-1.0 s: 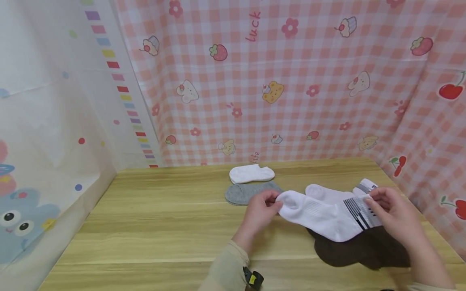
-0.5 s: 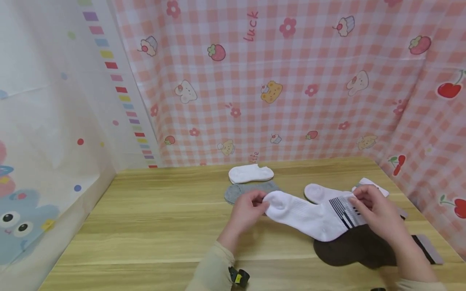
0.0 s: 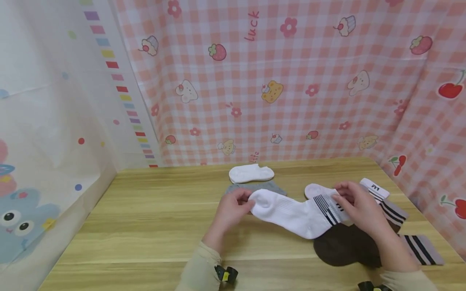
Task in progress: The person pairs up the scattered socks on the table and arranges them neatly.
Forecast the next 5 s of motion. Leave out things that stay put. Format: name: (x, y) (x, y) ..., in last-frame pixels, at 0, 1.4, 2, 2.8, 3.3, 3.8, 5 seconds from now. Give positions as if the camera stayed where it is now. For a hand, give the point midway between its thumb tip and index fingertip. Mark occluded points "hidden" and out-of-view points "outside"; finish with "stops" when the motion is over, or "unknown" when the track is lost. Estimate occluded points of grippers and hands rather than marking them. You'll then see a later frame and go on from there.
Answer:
white sock with black stripes: (302, 217) (264, 222) (262, 225) (261, 225) (261, 225) (262, 226) (242, 220)
left hand: (253, 198) (222, 204) (219, 207) (217, 208) (216, 209) (216, 209) (230, 197)
right hand: (328, 191) (287, 194) (284, 198) (284, 202) (284, 202) (284, 202) (293, 196)

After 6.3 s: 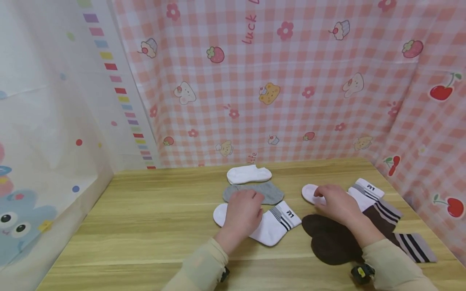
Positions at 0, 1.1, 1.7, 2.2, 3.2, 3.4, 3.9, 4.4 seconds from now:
white sock with black stripes: (354, 196) (355, 197) (351, 187) (328, 201) (334, 210) stops
left hand: (258, 203) (275, 210) (282, 211) (286, 210) (294, 205) stops
right hand: (311, 198) (316, 200) (320, 190) (321, 200) (330, 190) (335, 187) (339, 184) (342, 182)

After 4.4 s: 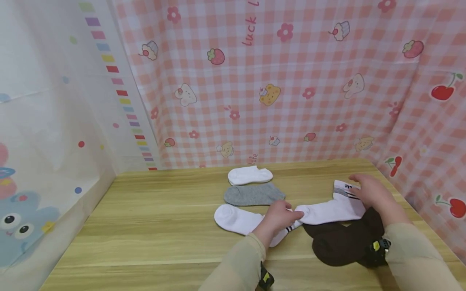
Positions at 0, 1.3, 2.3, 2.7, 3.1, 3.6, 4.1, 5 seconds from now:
white sock with black stripes: (336, 210) (336, 210) (336, 211) (335, 209) (332, 204) (329, 200) (323, 196) (312, 195)
left hand: (293, 208) (297, 207) (300, 209) (301, 205) (297, 201) (292, 196) (284, 191) (267, 184)
right hand: (343, 183) (342, 187) (342, 186) (345, 185) (347, 179) (347, 175) (345, 173) (337, 172)

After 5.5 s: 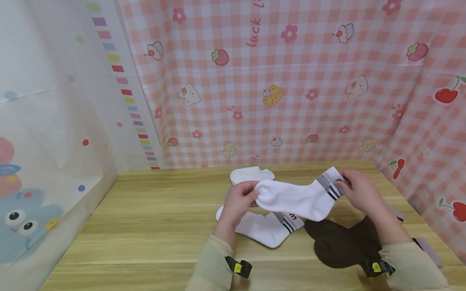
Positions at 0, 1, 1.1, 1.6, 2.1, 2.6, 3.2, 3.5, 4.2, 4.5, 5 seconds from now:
white sock with black stripes: (304, 200) (283, 210) (281, 211) (272, 217) (266, 220) (264, 223) stops
left hand: (259, 186) (238, 191) (236, 192) (228, 195) (223, 197) (222, 199) (222, 201) (222, 204) stops
right hand: (330, 178) (308, 189) (306, 190) (298, 196) (292, 201) (290, 204) (289, 206) (289, 208) (291, 211) stops

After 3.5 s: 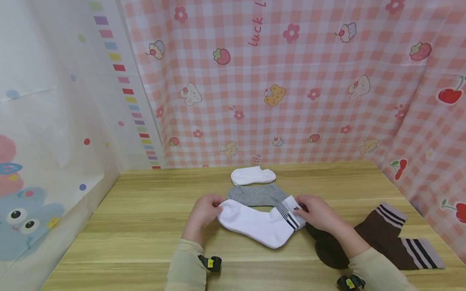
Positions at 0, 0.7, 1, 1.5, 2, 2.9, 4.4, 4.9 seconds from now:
left hand: (223, 203) (223, 204) (223, 204) (222, 204) (220, 206) (219, 199) (233, 202) (244, 204)
right hand: (290, 208) (292, 212) (292, 212) (293, 212) (294, 212) (302, 210) (307, 208) (314, 205)

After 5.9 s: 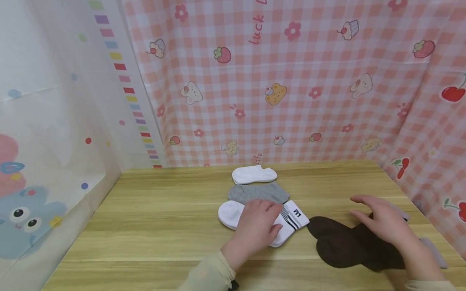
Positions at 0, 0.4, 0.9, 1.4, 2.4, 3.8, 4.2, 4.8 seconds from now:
left hand: (278, 212) (292, 215) (304, 216) (312, 225) (316, 241) (320, 242) (315, 240) (320, 229)
right hand: (343, 203) (355, 200) (365, 199) (373, 197) unknown

